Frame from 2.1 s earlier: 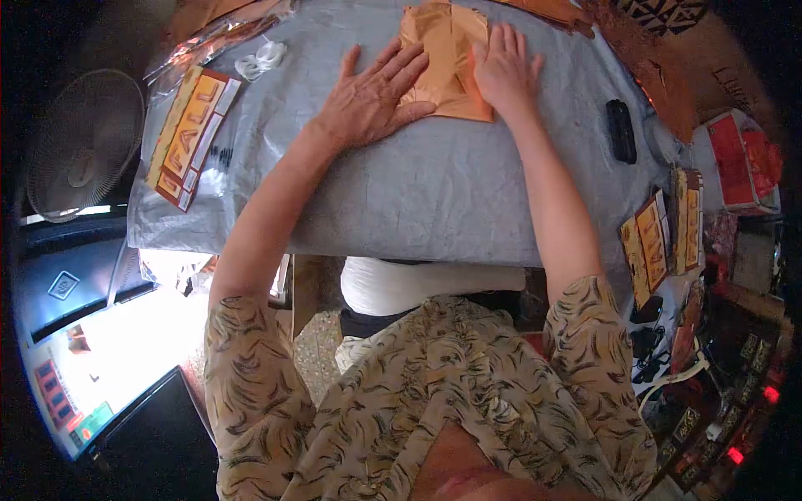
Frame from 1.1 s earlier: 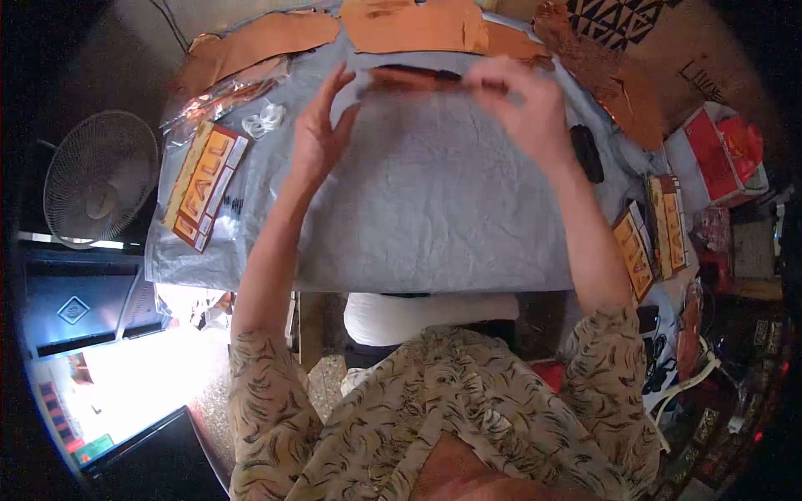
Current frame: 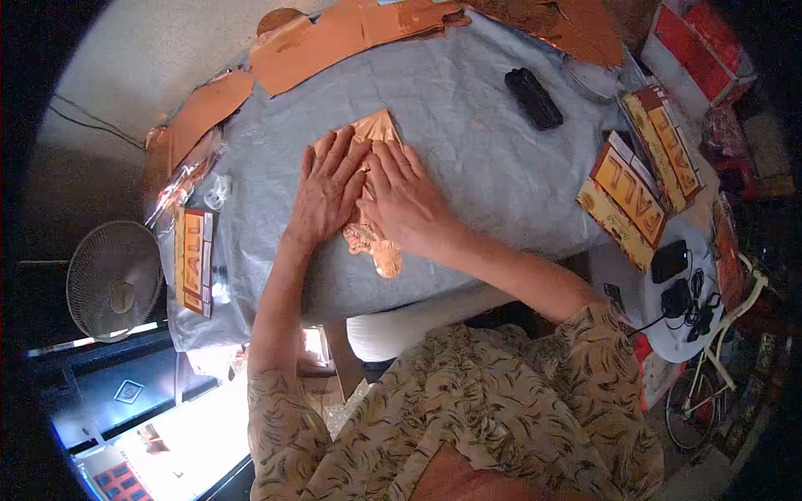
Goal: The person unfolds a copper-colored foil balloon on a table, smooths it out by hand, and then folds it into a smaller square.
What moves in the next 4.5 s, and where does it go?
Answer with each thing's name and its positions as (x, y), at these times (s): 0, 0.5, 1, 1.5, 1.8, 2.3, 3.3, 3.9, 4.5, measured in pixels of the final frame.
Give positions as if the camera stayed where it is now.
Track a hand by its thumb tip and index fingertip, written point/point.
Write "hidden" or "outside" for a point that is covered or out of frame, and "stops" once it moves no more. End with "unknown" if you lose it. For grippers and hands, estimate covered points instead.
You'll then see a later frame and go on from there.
left hand: (359, 175)/(364, 140) (300, 159)/(295, 132) (315, 147)/(313, 139) (312, 149)/(311, 140) (313, 147)/(313, 139) (309, 149)/(314, 139) (300, 152)/(303, 138) (328, 182)/(329, 149) (330, 183)/(336, 154)
right hand: (363, 201)/(373, 152) (361, 165)/(371, 122) (360, 164)/(366, 122) (355, 168)/(355, 127) (355, 168)/(355, 127) (353, 171)/(351, 133) (356, 170)/(351, 131) (355, 171)/(352, 133) (357, 184)/(341, 153)

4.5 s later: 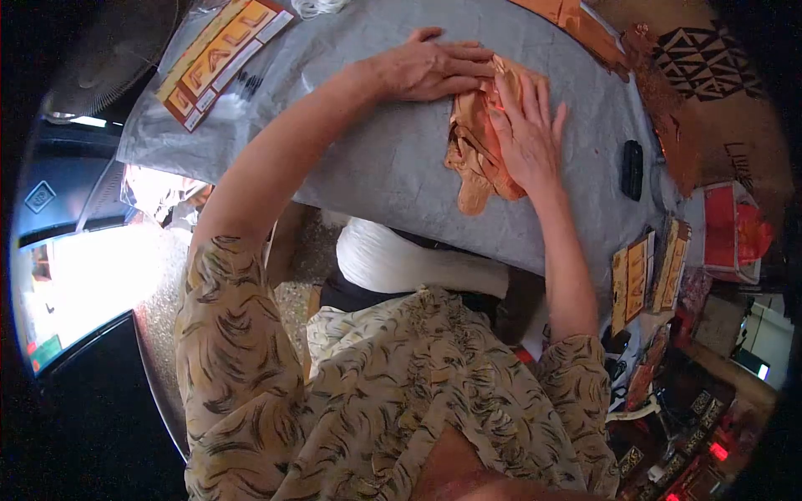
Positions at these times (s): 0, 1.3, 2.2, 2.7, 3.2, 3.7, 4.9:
left hand: (471, 90)/(491, 73) (473, 61)/(472, 17) (452, 81)/(472, 44) (455, 106)/(478, 61) (457, 122)/(469, 58) (457, 131)/(494, 90) (461, 154)/(488, 110)
right hand: (494, 112)/(501, 77) (494, 123)/(493, 88) (497, 123)/(494, 87) (495, 121)/(492, 86) (494, 121)/(492, 86) (494, 122)/(497, 85) (577, 118)/(568, 96)

